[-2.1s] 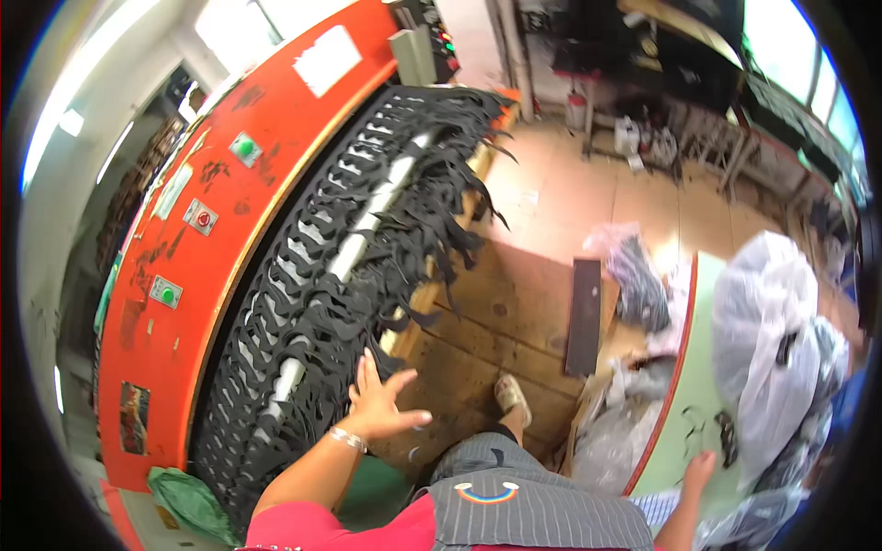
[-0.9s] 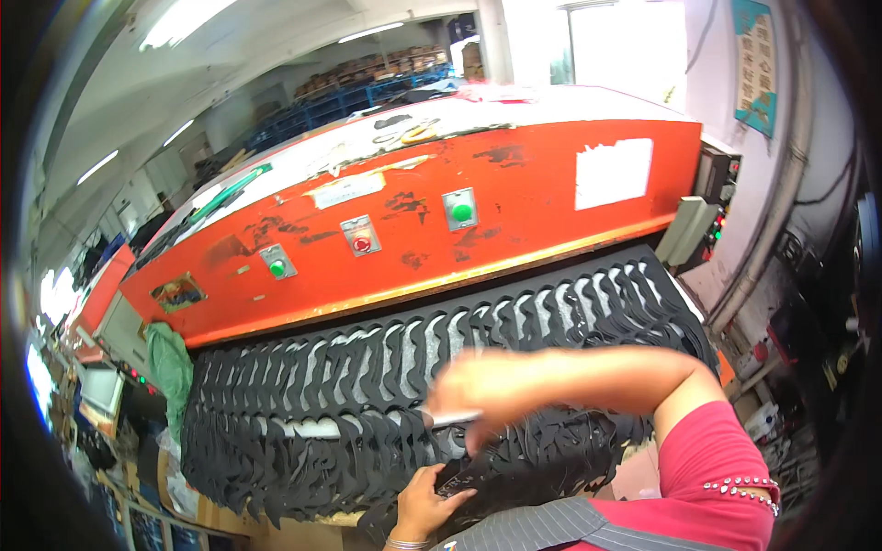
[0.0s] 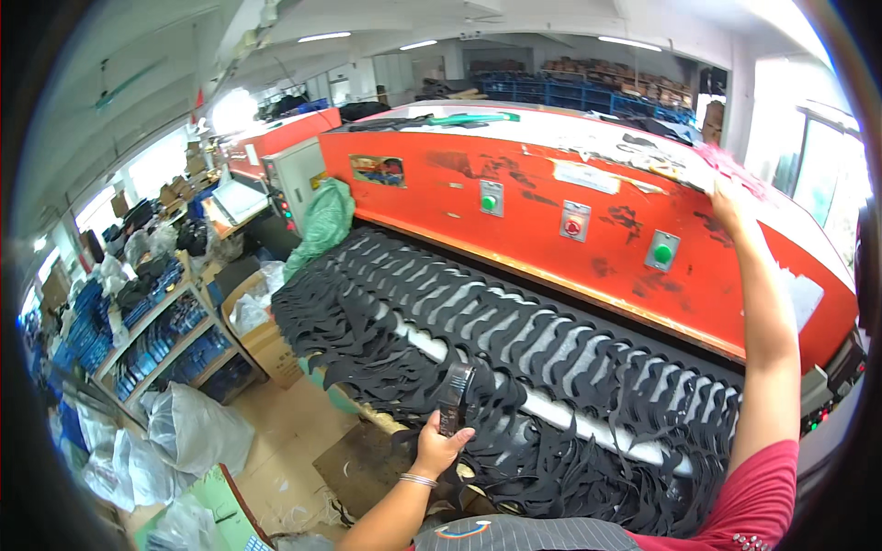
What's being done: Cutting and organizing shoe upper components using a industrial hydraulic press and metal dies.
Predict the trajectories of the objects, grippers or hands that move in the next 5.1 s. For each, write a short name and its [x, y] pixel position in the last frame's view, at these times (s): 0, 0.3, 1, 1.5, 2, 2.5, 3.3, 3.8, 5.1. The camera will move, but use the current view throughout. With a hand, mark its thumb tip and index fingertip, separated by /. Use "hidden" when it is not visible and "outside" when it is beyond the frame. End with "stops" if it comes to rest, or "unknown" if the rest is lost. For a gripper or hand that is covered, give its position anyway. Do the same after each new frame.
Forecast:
curved metal cutting die: [455, 397] [437, 384] [488, 385] [522, 384] [563, 368] hidden hidden hidden [572, 505]
white plastic pad: hidden [771, 228] [538, 397] [564, 393] [625, 423] [814, 238] hidden hidden hidden
left hand: [471, 430]/[457, 420] [415, 392]/[452, 388] [509, 368]/[540, 376] [514, 384]/[545, 387] [564, 383]/[579, 385] [601, 489]/[600, 462] [594, 504]/[593, 479] [562, 505]/[568, 482] [460, 300]/[456, 299]
right hand: [706, 185]/[713, 182] [795, 240]/[784, 240] [572, 409]/[573, 413] [594, 404]/[593, 409] [641, 440]/[654, 427] [822, 240]/[813, 237] unknown

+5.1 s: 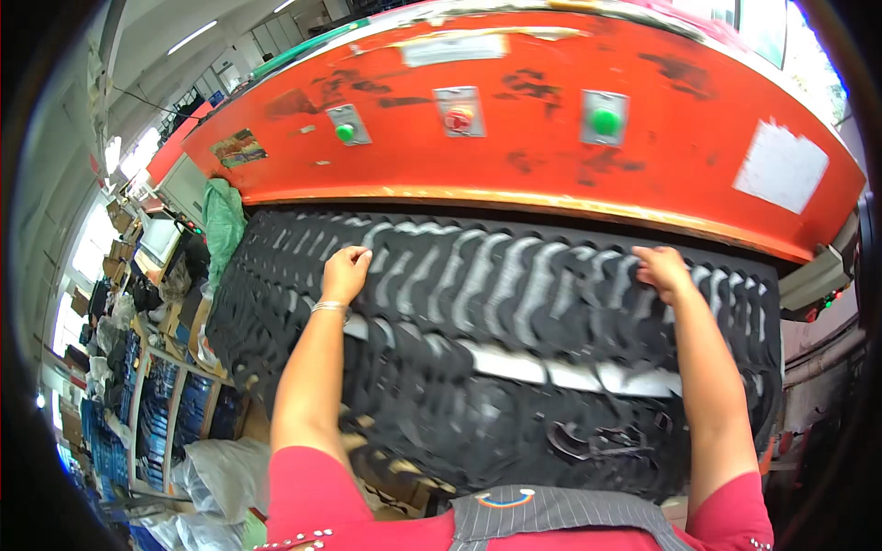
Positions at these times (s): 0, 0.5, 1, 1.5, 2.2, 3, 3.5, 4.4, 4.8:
curved metal cutting die: [599, 442] [599, 442] [599, 442] [599, 442] [599, 442] hidden hidden hidden [329, 316]
layered black fabric sheet with cutouts: [496, 310] [494, 320] [512, 316] [494, 318] [495, 321] [483, 357] [515, 329] [425, 308] [425, 308]
left hand: [367, 253]/[365, 251] [389, 223]/[373, 233] [372, 213]/[377, 227] [328, 235]/[347, 240] [372, 201]/[370, 207] [325, 293]/[321, 300] [333, 338]/[330, 338] [227, 270]/[230, 269] [258, 274]/[253, 257]
right hand: [635, 248]/[638, 256] [661, 238]/[654, 251] [664, 255]/[654, 265] [644, 262]/[661, 264] [645, 235]/[640, 248] [643, 359]/[634, 390] [553, 453]/[563, 452] [582, 467]/[593, 455] [256, 312]/[296, 273]

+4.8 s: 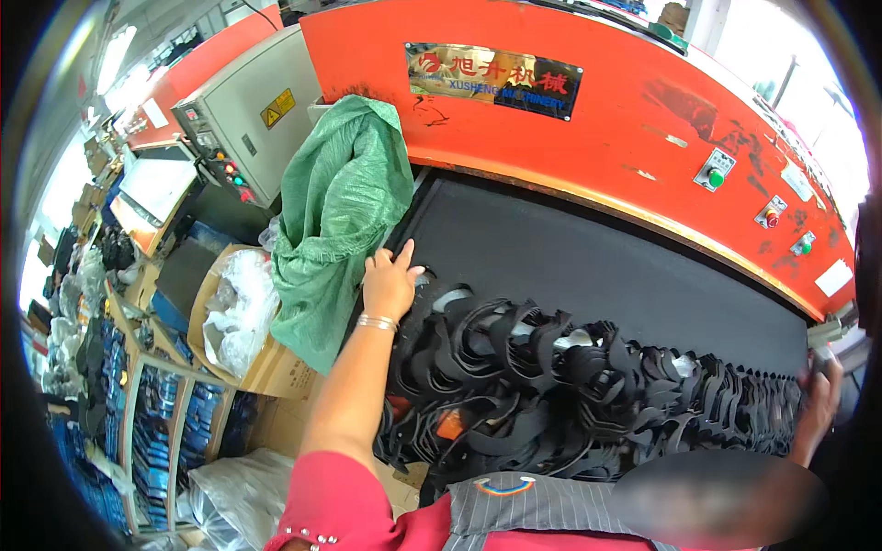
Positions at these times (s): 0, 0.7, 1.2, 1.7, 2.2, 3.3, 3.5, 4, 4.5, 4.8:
curved metal cutting die: [819, 366] [451, 222] [464, 223] [464, 216] [467, 213] [458, 221] [449, 235] [472, 236] stops
left hand: [418, 272]/[410, 243] [415, 295]/[416, 265] [409, 289]/[422, 264] [415, 277]/[425, 248] [424, 266]/[426, 240] [417, 277]/[414, 256] [411, 287]/[403, 265] [405, 294]/[399, 270] [423, 288]/[410, 256] [422, 286]/[416, 262]
right hand: [824, 372]/[826, 349] [443, 286]/[458, 228] [443, 282]/[474, 234] [448, 267]/[469, 216] [474, 275]/[491, 225] [480, 209]/[458, 193] [487, 241]/[462, 217] [517, 302]/[523, 264] [514, 384]/[524, 348] [525, 387]/[532, 354]

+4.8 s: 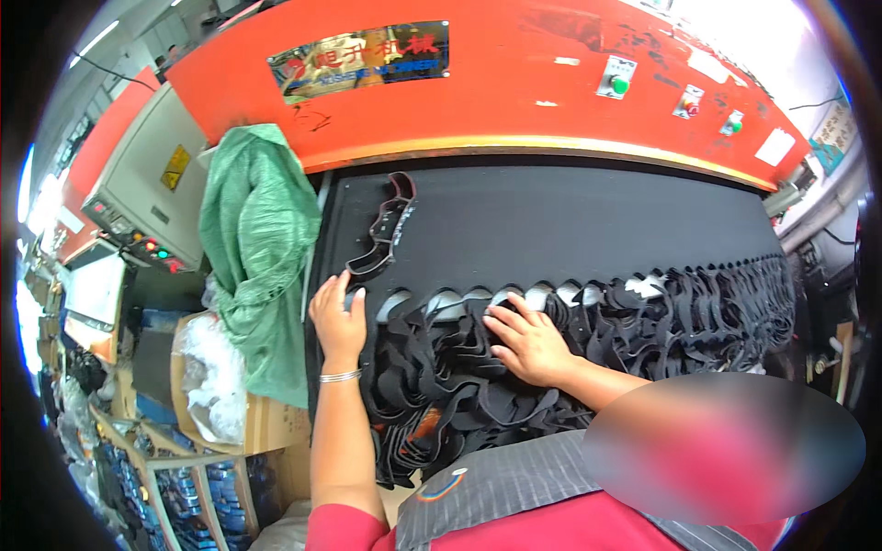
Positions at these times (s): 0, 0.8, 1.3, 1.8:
curved metal cutting die: [387, 227] [380, 220] [368, 218] [367, 214]
right hand: [496, 352]/[490, 319] [372, 280]/[405, 228] [368, 283]/[380, 225] [362, 269]/[374, 215]

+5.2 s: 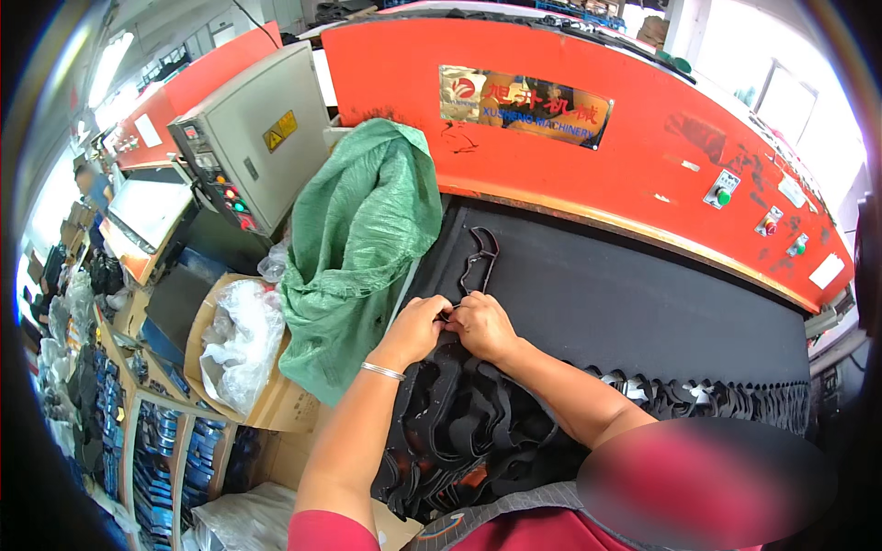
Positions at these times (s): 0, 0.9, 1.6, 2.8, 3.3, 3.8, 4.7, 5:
curved metal cutting die: [477, 267] [478, 248] [610, 321] [601, 307] [644, 325] [714, 355] [660, 403] [702, 368]
single black cut fabric piece: hidden hidden [464, 233] [223, 373] hidden hidden hidden hidden
stack of black cut fabric pieces: hidden hidden hidden hidden hidden hidden [641, 405] [593, 421]
left hand: [440, 324]/[446, 312] [457, 305]/[461, 264] [510, 250]/[481, 237] [197, 383]/[214, 356] [597, 427]/[608, 401] [717, 422]/[719, 350] [651, 399]/[647, 391] [527, 422]/[539, 432]
right hand: [449, 325]/[453, 323] [470, 302]/[469, 297] [635, 320]/[633, 305] [660, 319]/[648, 308] unknown

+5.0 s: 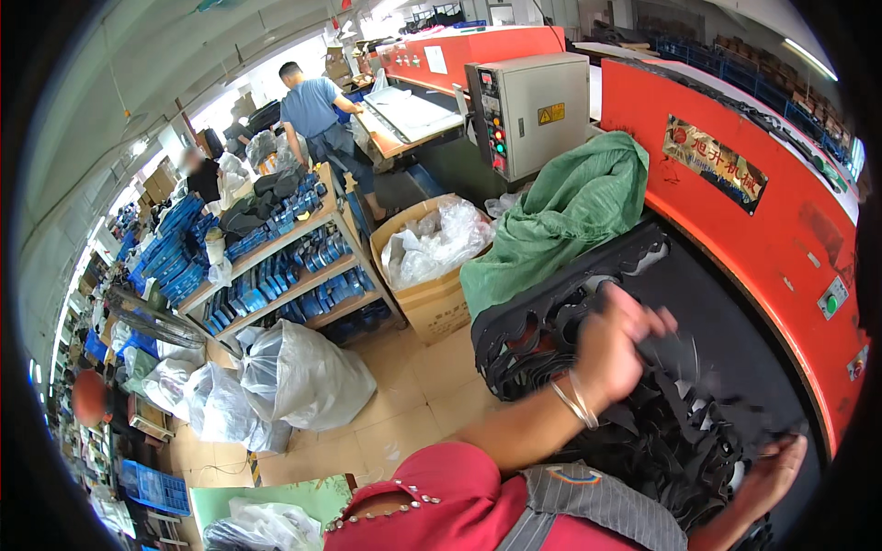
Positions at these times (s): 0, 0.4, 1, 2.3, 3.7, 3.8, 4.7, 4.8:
curved metal cutting die: [751, 434] [770, 387] [767, 390] [767, 390] [708, 313] [707, 312] [662, 260] [663, 260]
stack of black cut fabric pieces: [661, 344] [640, 288] [667, 394] [697, 448] hidden hidden hidden hidden
left hand: [625, 304]/[626, 334] [560, 236]/[579, 259] [663, 355]/[657, 377] [669, 448]/[691, 428] [630, 306]/[630, 299] [625, 305]/[626, 298] [619, 307]/[630, 291] [620, 304]/[630, 291]
right hand: [792, 447]/[794, 431] [745, 423]/[751, 422] [723, 416]/[743, 392] [710, 464]/[720, 431] [682, 364]/[715, 338] [677, 366]/[711, 335] [631, 312]/[665, 284] [632, 310]/[666, 284]

